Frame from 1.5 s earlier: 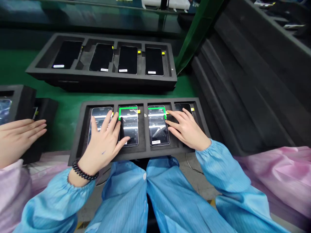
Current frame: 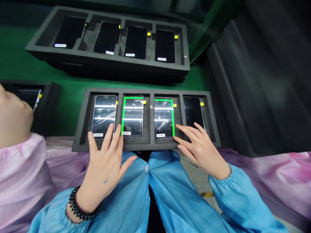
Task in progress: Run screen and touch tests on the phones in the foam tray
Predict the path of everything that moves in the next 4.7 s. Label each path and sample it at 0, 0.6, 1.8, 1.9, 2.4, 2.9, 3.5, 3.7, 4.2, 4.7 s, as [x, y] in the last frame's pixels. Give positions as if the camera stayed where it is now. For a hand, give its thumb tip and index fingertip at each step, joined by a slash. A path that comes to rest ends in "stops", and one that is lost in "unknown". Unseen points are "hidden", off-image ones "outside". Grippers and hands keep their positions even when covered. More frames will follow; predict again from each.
left hand: [134, 154]/[125, 135] [134, 157]/[126, 135] [145, 158]/[142, 136] [144, 157]/[143, 135] [131, 153]/[132, 139] [144, 160]/[148, 138] [135, 136]/[143, 125] [137, 127]/[143, 118] [140, 106]/[143, 98] [111, 115]/[119, 95]
right hand: [179, 144]/[174, 139] [178, 146]/[174, 141] [161, 147]/[157, 141] [160, 146]/[156, 141] [161, 146]/[157, 140] [161, 145]/[156, 140] [160, 132]/[156, 129] [160, 124]/[155, 121] [159, 103]/[155, 101] [167, 121]/[161, 118]

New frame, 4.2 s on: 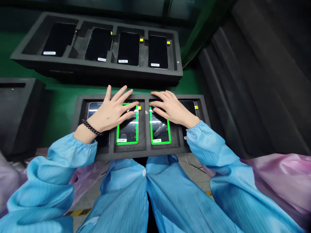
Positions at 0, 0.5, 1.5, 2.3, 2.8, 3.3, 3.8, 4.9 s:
left hand: [134, 112]/[137, 103] [104, 124]/[112, 103] [90, 138]/[88, 118] [89, 136]/[86, 116] [91, 135]/[87, 117] [91, 135]/[87, 117] [91, 134]/[86, 116] [93, 134]/[89, 119]
right hand: [154, 109]/[150, 106] [161, 127]/[156, 123] [137, 144]/[134, 139] [120, 148]/[118, 143] [126, 140]/[118, 131] [120, 142]/[113, 133] [123, 151]/[121, 146] [133, 129]/[130, 122]

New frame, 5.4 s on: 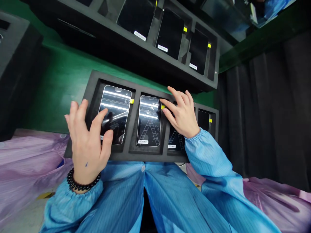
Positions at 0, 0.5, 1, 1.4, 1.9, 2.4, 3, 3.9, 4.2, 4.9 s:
right hand: [163, 109]/[160, 102] [155, 127]/[152, 119] [142, 156]/[138, 145] [151, 116]/[144, 110] [144, 108]/[143, 102] [152, 132]/[150, 123] [161, 157]/[158, 148] [196, 120]/[189, 116] [190, 118]/[185, 111] [180, 146]/[174, 138]

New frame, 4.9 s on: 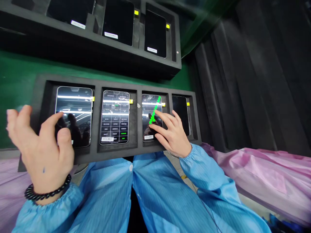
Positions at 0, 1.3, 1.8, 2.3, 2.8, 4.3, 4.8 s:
right hand: [155, 133]/[150, 127] [150, 115]/[148, 108] [159, 133]/[154, 124] [167, 147]/[161, 138] [173, 134]/[168, 126] [188, 115]/[177, 103] unknown

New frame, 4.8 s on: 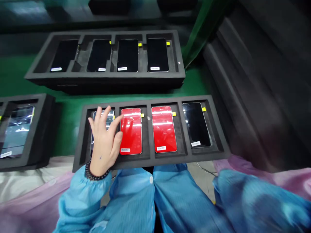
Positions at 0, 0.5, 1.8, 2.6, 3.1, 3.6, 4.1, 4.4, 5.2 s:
smartphone with lit screen: [164, 129] [164, 129] [164, 129] [164, 129] [164, 129] [164, 129] [164, 129] [165, 131] [146, 163]
clear protective film with yellow tab: [164, 129] [164, 129] [164, 129] [164, 129] [164, 129] [164, 129] [164, 129] [165, 131] [145, 165]
left hand: [120, 131]/[124, 116] [114, 166]/[121, 151] [118, 177]/[120, 150] [118, 179]/[119, 150] [118, 178]/[121, 151] [120, 177]/[120, 151] [134, 151]/[141, 134] [138, 147]/[142, 131] [129, 162]/[140, 144]

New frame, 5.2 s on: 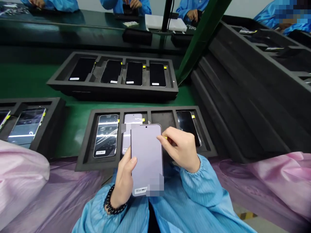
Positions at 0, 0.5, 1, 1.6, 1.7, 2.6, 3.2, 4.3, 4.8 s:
smartphone with lit screen: [147, 160] [149, 170] [149, 165] [155, 164] [155, 164] [155, 163] [170, 139] [163, 133] [163, 132]
smartphone with lit screen: [131, 126] [131, 126] [131, 126] [131, 126] [131, 126] [131, 126] [131, 126] [131, 137] [136, 141]
clear protective film with yellow tab: [147, 160] [147, 186] [148, 179] [128, 155] [128, 155] [134, 154] [170, 139] [163, 133] [163, 132]
left hand: [136, 153]/[143, 142] [134, 163]/[142, 149] [133, 162]/[138, 149] [141, 153]/[148, 139] [141, 154]/[149, 139] [139, 150]/[149, 142] [146, 135]/[151, 140] [120, 113]/[124, 118] [129, 131]/[132, 125]
right hand: [158, 136]/[166, 145] [163, 194]/[166, 182] [161, 177]/[165, 172] [168, 134]/[143, 130] [169, 136]/[142, 130] [169, 125]/[148, 128] [176, 124]/[179, 112] [173, 127]/[172, 113] [167, 129]/[160, 126]

